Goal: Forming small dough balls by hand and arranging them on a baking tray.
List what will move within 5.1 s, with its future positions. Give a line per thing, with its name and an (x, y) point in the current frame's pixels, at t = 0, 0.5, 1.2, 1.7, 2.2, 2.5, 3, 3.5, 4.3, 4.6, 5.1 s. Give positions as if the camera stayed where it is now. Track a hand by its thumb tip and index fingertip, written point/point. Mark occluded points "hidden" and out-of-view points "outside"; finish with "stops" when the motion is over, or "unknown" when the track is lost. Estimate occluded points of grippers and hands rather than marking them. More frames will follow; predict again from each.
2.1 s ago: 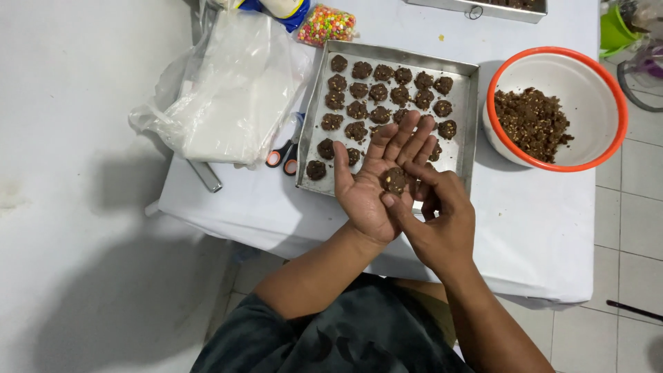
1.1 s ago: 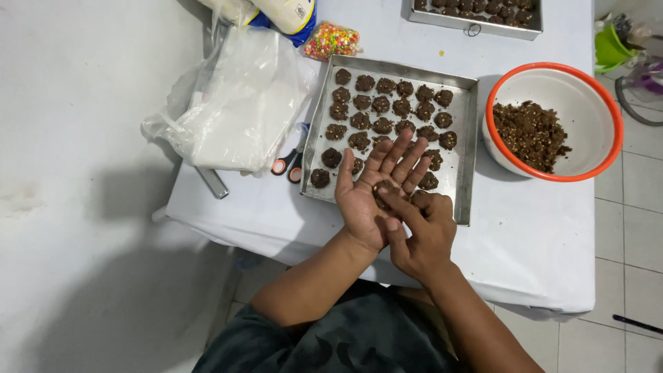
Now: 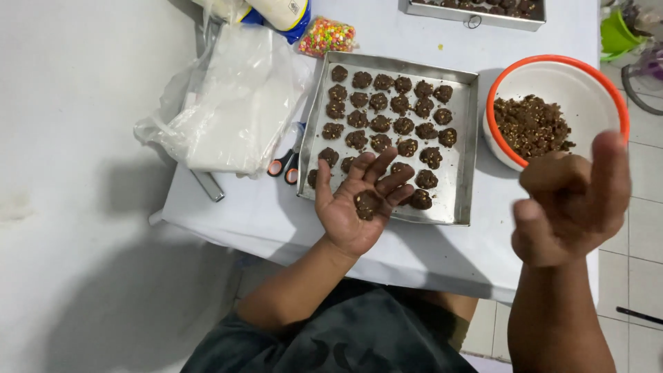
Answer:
chocolate nut dough ball: (367, 204) (350, 220) (359, 221) (362, 225) (352, 228) (352, 228) (350, 233) (338, 245) (347, 242) (349, 240) (355, 237)
left hand: (318, 164)/(370, 156) (313, 183)/(354, 180) (326, 183)/(363, 183) (331, 188)/(370, 189) (324, 193)/(361, 194) (322, 192)/(359, 191) (320, 196)/(358, 196) (306, 207)/(345, 205) (316, 204)/(354, 202) (318, 202)/(358, 201) (326, 198)/(365, 199)
right hand: (530, 190)/(601, 131) (546, 121)/(551, 97) (556, 139)/(552, 124) (541, 117)/(551, 106) (552, 112)/(555, 106) (558, 112)/(561, 111) (563, 117)/(564, 112) (562, 120)/(561, 117) (552, 122)/(556, 119) (551, 130)/(558, 128) (561, 138)/(562, 131)

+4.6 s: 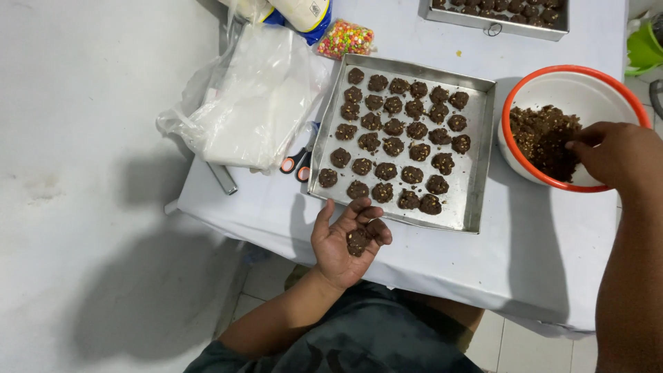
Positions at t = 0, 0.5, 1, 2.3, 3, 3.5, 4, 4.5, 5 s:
chocolate nut dough ball: (357, 241) (364, 239) (376, 222) (403, 193) (398, 192) (412, 210) (409, 205) (398, 193) (400, 200)
left hand: (330, 202)/(368, 204) (337, 199)/(375, 202) (343, 181)/(387, 183) (353, 155)/(404, 138) (351, 151)/(402, 136) (374, 152)/(438, 143) (356, 156)/(424, 136) (336, 154)/(398, 125) (345, 155)/(412, 138)
right hand: (570, 144)/(578, 142) (581, 153)/(582, 146) (604, 125)/(604, 121) (423, 205)/(422, 197) (435, 212)/(411, 193) (415, 225)/(406, 201) (408, 222)/(426, 190) (410, 214)/(424, 187) (417, 211)/(424, 208)

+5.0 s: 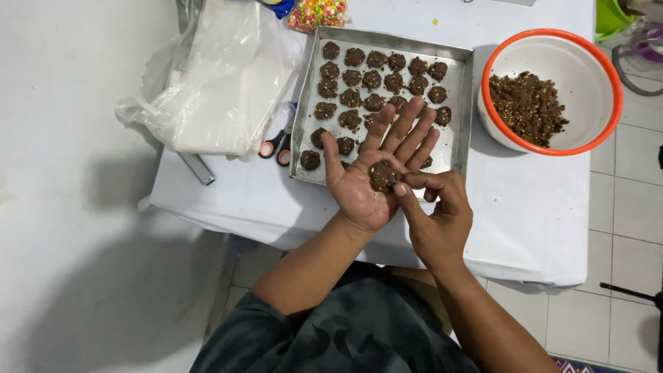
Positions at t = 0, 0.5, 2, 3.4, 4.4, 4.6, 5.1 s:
chocolate nut dough ball: (383, 175) (378, 173) (383, 177) (387, 186) (386, 184) (390, 190) (393, 189)
left hand: (324, 133)/(391, 109) (320, 133)/(379, 109) (323, 137)/(387, 113) (338, 144)/(396, 127) (333, 139)/(397, 117) (343, 138)/(410, 118) (343, 135)/(416, 110)
right hand: (401, 185)/(408, 182) (402, 189)/(404, 185) (395, 193)/(403, 179) (406, 187)/(402, 179) (398, 220)/(426, 181) (391, 222)/(399, 181) (384, 204)/(404, 171)

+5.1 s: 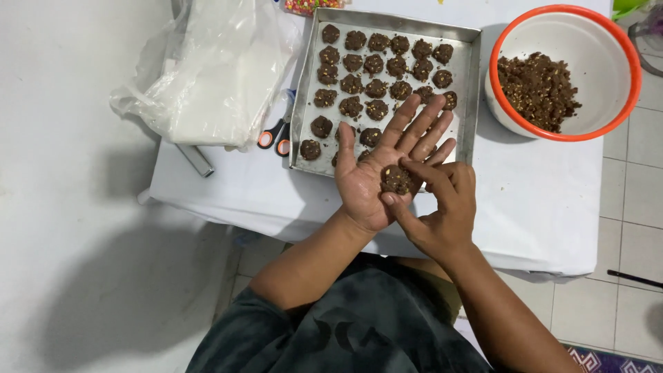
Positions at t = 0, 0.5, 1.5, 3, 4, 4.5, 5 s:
chocolate nut dough ball: (396, 179) (391, 184) (395, 180) (384, 176) (387, 175) (390, 169) (387, 160)
left hand: (343, 123)/(419, 96) (343, 130)/(418, 109) (342, 129)/(415, 108) (335, 126)/(403, 100) (340, 126)/(409, 104) (344, 124)/(402, 108) (344, 119)/(387, 118)
right hand: (386, 195)/(407, 161) (402, 181)/(405, 170) (393, 185)/(401, 173) (391, 211)/(394, 191) (398, 186)/(398, 159) (387, 178)/(395, 160) (378, 169)/(392, 147)

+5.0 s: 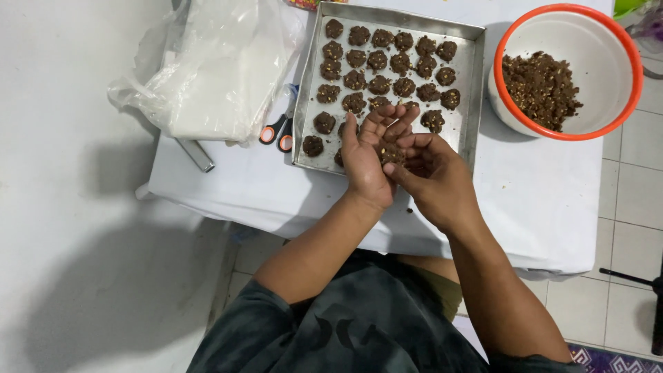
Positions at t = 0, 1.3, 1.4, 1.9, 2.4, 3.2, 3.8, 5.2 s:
chocolate nut dough ball: (392, 155) (441, 136) (442, 137) (444, 137) (448, 140) (458, 150) (447, 163) (451, 162)
left hand: (348, 114)/(392, 113) (437, 135)/(433, 123) (438, 135)/(435, 124) (447, 157)/(443, 125) (446, 156)/(444, 124) (447, 164)/(449, 122) (389, 129)/(385, 101) (338, 143)/(341, 139)
right hand: (383, 165)/(397, 143) (452, 141)/(459, 130) (451, 141)/(456, 131) (456, 142)/(461, 130) (459, 145)/(466, 128) (459, 154)/(465, 139) (452, 167)/(453, 159) (501, 136)/(484, 145)

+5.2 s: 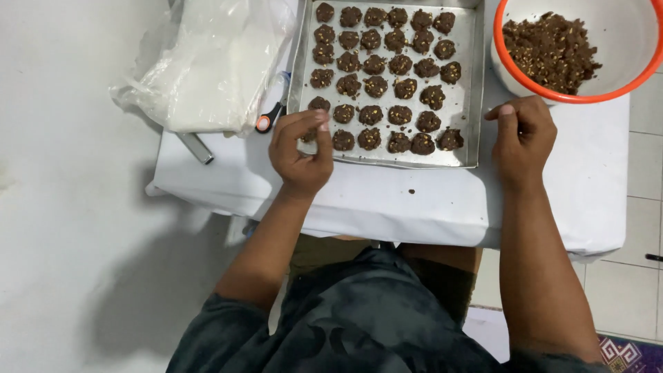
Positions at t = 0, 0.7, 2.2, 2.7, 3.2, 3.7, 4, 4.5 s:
left hand: (326, 124)/(328, 120) (432, 133)/(437, 140) (446, 140)/(451, 133) (442, 136)/(449, 137) (437, 144)/(430, 143) (441, 147)/(440, 143) (446, 146)/(442, 143) (453, 151)/(445, 148)

